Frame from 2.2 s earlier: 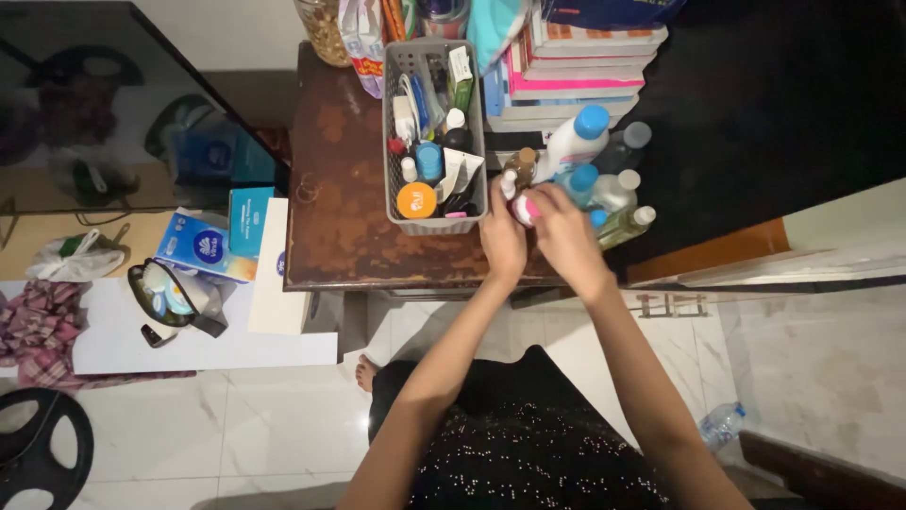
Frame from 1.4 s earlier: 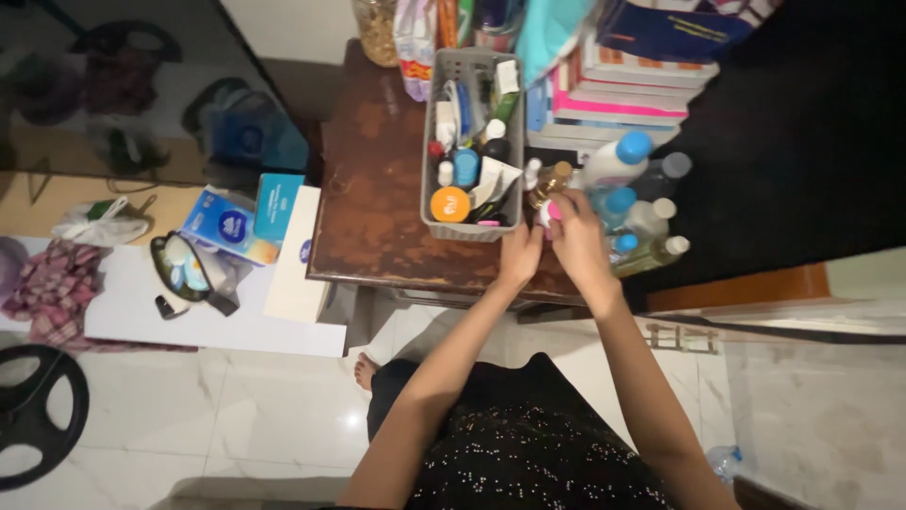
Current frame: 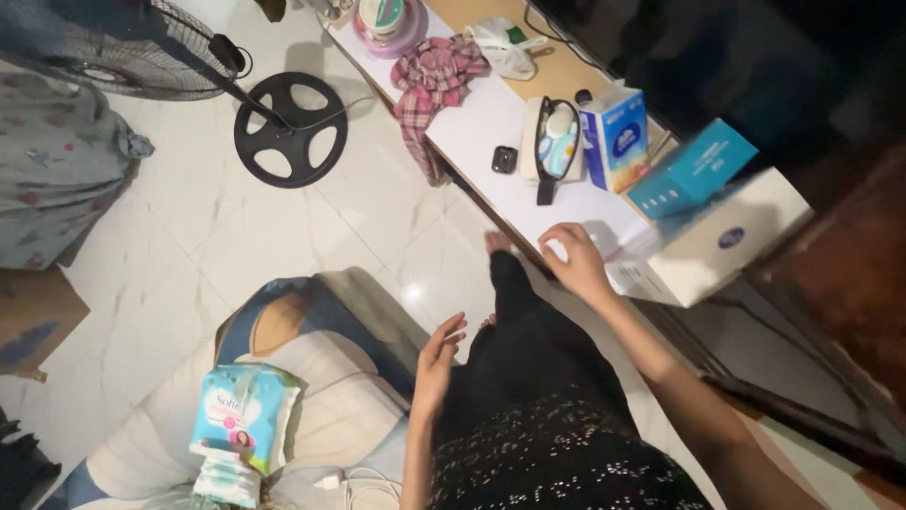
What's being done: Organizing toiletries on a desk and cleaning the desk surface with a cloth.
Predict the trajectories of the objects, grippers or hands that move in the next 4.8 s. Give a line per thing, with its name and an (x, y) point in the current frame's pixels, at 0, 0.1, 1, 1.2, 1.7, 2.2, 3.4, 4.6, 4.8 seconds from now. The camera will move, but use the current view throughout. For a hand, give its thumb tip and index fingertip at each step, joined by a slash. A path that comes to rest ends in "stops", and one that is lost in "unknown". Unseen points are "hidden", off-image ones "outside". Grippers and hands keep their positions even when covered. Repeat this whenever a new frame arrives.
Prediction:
small dark perfume bottle: (504, 160) (504, 160) (504, 160) (504, 160) (484, 186) (445, 178) (791, 459) outside outside
black cylindrical bottle: (583, 99) (583, 99) (583, 99) (583, 99) (566, 144) (597, 151) outside outside outside
blue soft tissue pack: (617, 139) (617, 139) (617, 139) (571, 198) (600, 218) stops
left hand: (454, 343)/(461, 315) (439, 319)/(446, 298) (445, 204)/(451, 191) (484, 203)/(478, 171) (494, 204)/(488, 178) (448, 187)/(441, 171) (762, 480)/(803, 457) outside outside
right hand: (545, 249)/(543, 240) (549, 198)/(552, 183) (551, 201)/(556, 187) (569, 154)/(582, 138) (550, 159)/(578, 141) (589, 145)/(606, 154) outside outside outside

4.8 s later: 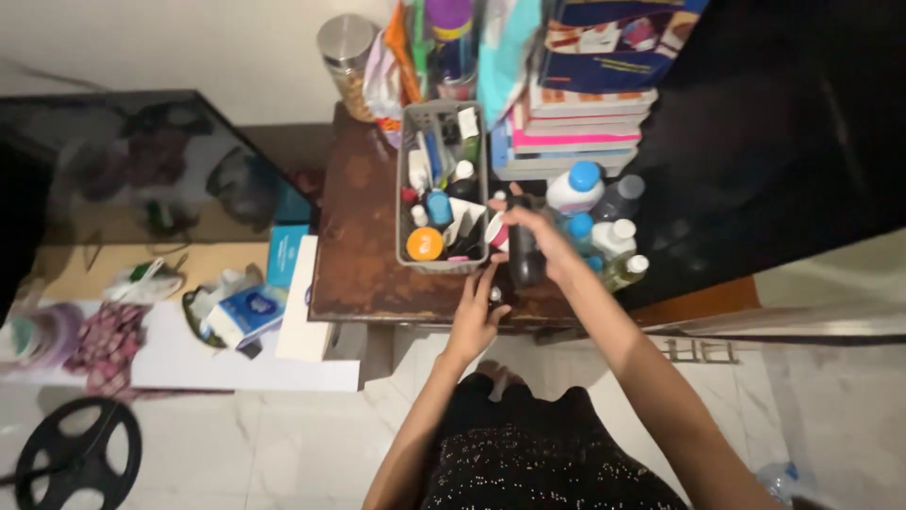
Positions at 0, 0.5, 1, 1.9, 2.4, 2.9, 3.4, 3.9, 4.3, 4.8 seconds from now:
small red spray bottle with white top: (498, 201) hidden hidden hidden (501, 231) (490, 247) (515, 236) stops
small dark perfume bottle: (494, 296) (491, 266) (498, 261) (490, 202) (505, 209) stops
black cylindrical bottle: (524, 244) (529, 225) (519, 230) (642, 302) (530, 290) (540, 319) (549, 358) (565, 277) (569, 260) (575, 248)
small white jar with pink label: (498, 231) (501, 221) (501, 231) (584, 268) (494, 268) (506, 287) (520, 325) (516, 283) (527, 270) (535, 267)
left hand: (509, 310)/(493, 263) (506, 286)/(504, 249) (504, 284)/(507, 250) (499, 245)/(491, 200) (499, 277)/(480, 248) (491, 264)/(482, 250) (521, 345)/(528, 328) (499, 281)/(518, 288) (509, 275)/(533, 287) (509, 284)/(541, 291)
right hand: (510, 217)/(508, 185) (510, 194)/(494, 184) (494, 210)/(492, 188) (639, 260)/(597, 195) (516, 264)/(498, 229) (524, 300)/(506, 267) (539, 340)/(521, 314) (543, 275)/(555, 262) (547, 272)/(559, 247) (563, 281)/(566, 251)

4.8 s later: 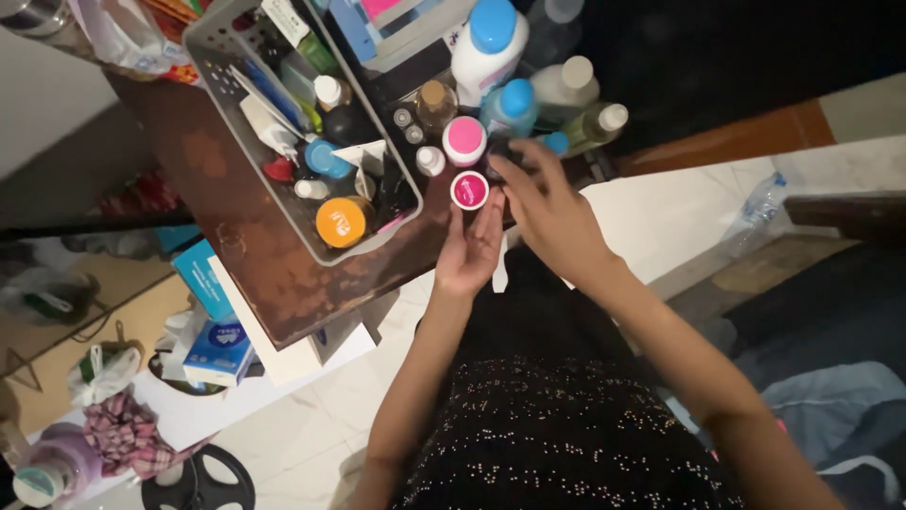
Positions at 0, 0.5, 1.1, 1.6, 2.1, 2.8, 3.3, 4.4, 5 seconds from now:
black cylindrical bottle: (504, 153) (574, 137) stops
small white jar with pink label: (469, 190) (511, 137) stops
small white scrap: (500, 276) (500, 276) (500, 276) (500, 276) (495, 234) (516, 267) (558, 333) hidden hidden
left hand: (452, 205)/(489, 192) (444, 207)/(482, 196) (435, 244)/(415, 219) unknown
right hand: (509, 196)/(495, 160) (575, 312)/(573, 284) (551, 280)/(547, 274) (503, 245)/(502, 231) (493, 245)/(490, 235) (502, 306)/(497, 296) (572, 335)/(570, 319) (521, 147)/(513, 141) (508, 176)/(500, 171)

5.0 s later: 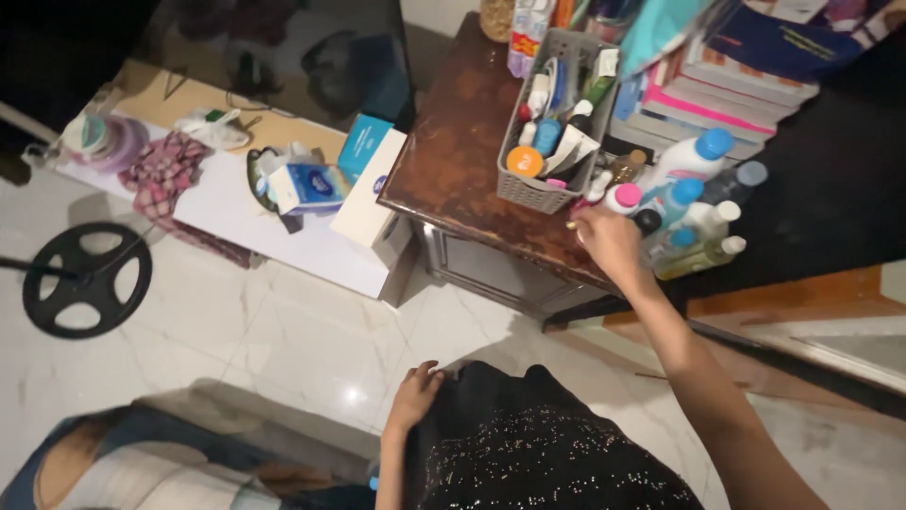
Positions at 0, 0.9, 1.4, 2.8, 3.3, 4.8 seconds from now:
blue soft tissue pack: (311, 187) (311, 187) (311, 187) (215, 156) (77, 166) (339, 209)
left hand: (440, 371)/(436, 359) (419, 384)/(413, 371) (274, 380)/(272, 369) (148, 208)/(174, 207) (40, 176)/(101, 175) (268, 257)/(296, 266)
right hand: (579, 223)/(577, 218) (506, 248)/(500, 241) (285, 298)/(283, 295) (197, 165)/(221, 120) (50, 199)/(101, 150) (283, 236)/(322, 220)

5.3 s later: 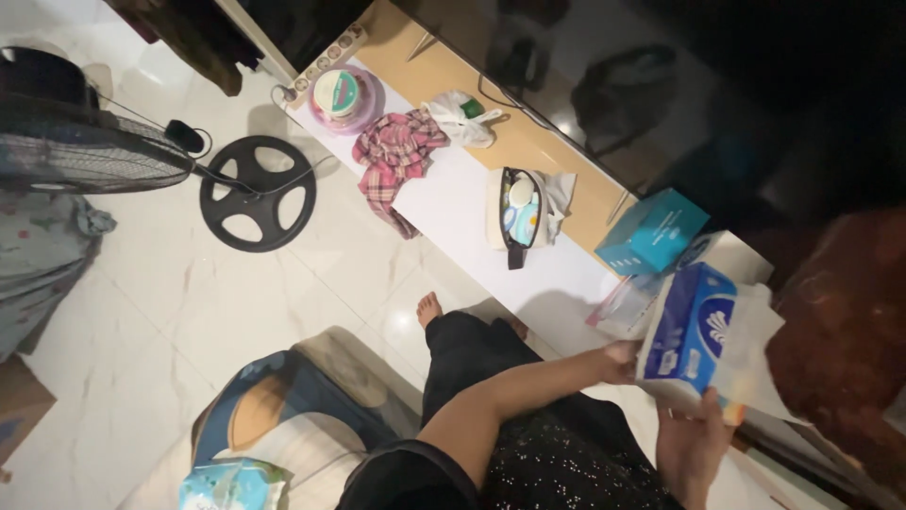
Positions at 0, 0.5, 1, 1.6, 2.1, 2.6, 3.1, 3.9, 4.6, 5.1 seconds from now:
blue soft tissue pack: (697, 337) (700, 334) (699, 307) (663, 291) (637, 279) stops
round purple lidded container: (345, 99) (345, 99) (345, 99) (351, 90) (346, 80) (387, 126) (516, 318) (661, 394) (820, 227) (808, 205)
white tub with teal and cream lid: (337, 93) (337, 93) (337, 93) (337, 93) (342, 85) (386, 134) (517, 333) outside (823, 472) (876, 263)
white plastic bag with green contents: (462, 118) (462, 118) (462, 118) (458, 100) (443, 132) (431, 232) (469, 405) outside (724, 467) (785, 313)
left hand: (663, 327)/(679, 345) (485, 264)/(502, 267) (340, 149)/(348, 149) (326, 110)/(325, 109) (326, 108)/(325, 101) (351, 137)/(356, 128) (469, 293)/(466, 287) (609, 351)/(602, 346) (780, 231)/(755, 228) (756, 216)/(740, 209)
right hand: (713, 390)/(714, 366) (695, 372)/(727, 393) (615, 292)/(642, 282) (454, 132)/(467, 103) (447, 147)/(465, 143) (464, 250)/(474, 229) (463, 371)/(542, 341) outside (755, 459)/(864, 484) (801, 281)/outside

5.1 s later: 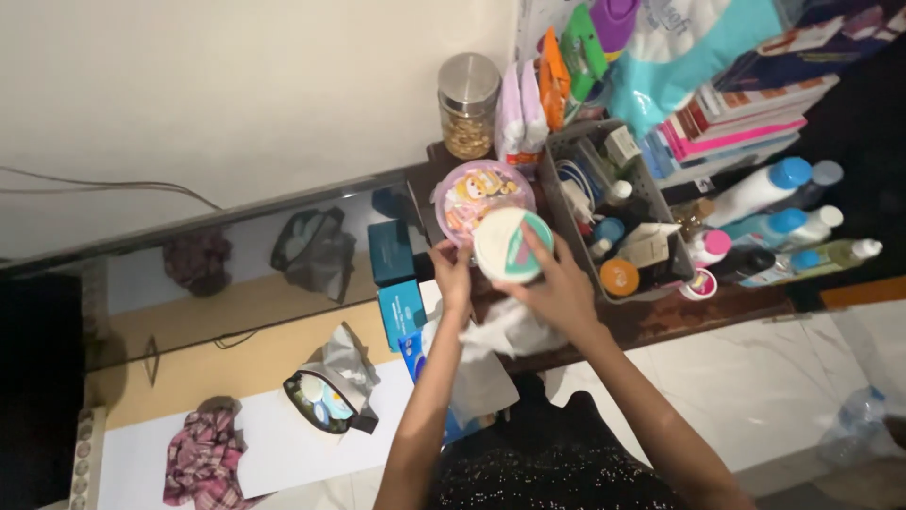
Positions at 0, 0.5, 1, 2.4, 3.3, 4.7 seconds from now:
blue soft tissue pack: (453, 380) (453, 380) (453, 380) (453, 380) (453, 380) (428, 355)
round purple lidded container: (483, 204) (488, 202) (485, 203) (490, 196) (496, 202) (468, 230)
white tub with teal and cream lid: (512, 245) (494, 196) stops
white plastic bag with green contents: (512, 329) (506, 275) (504, 279) (441, 15) (444, 66) hidden
left hand: (465, 243)/(455, 245) (472, 255)/(464, 245) (469, 256)/(445, 233) (505, 239)/(463, 190) (491, 246)/(464, 203) (387, 386)/(391, 369)
right hand: (499, 294)/(522, 228) (491, 238)/(505, 179) (492, 242)/(504, 187) (478, 86)/(442, 40) (485, 96)/(459, 75) (531, 452)/(518, 426)

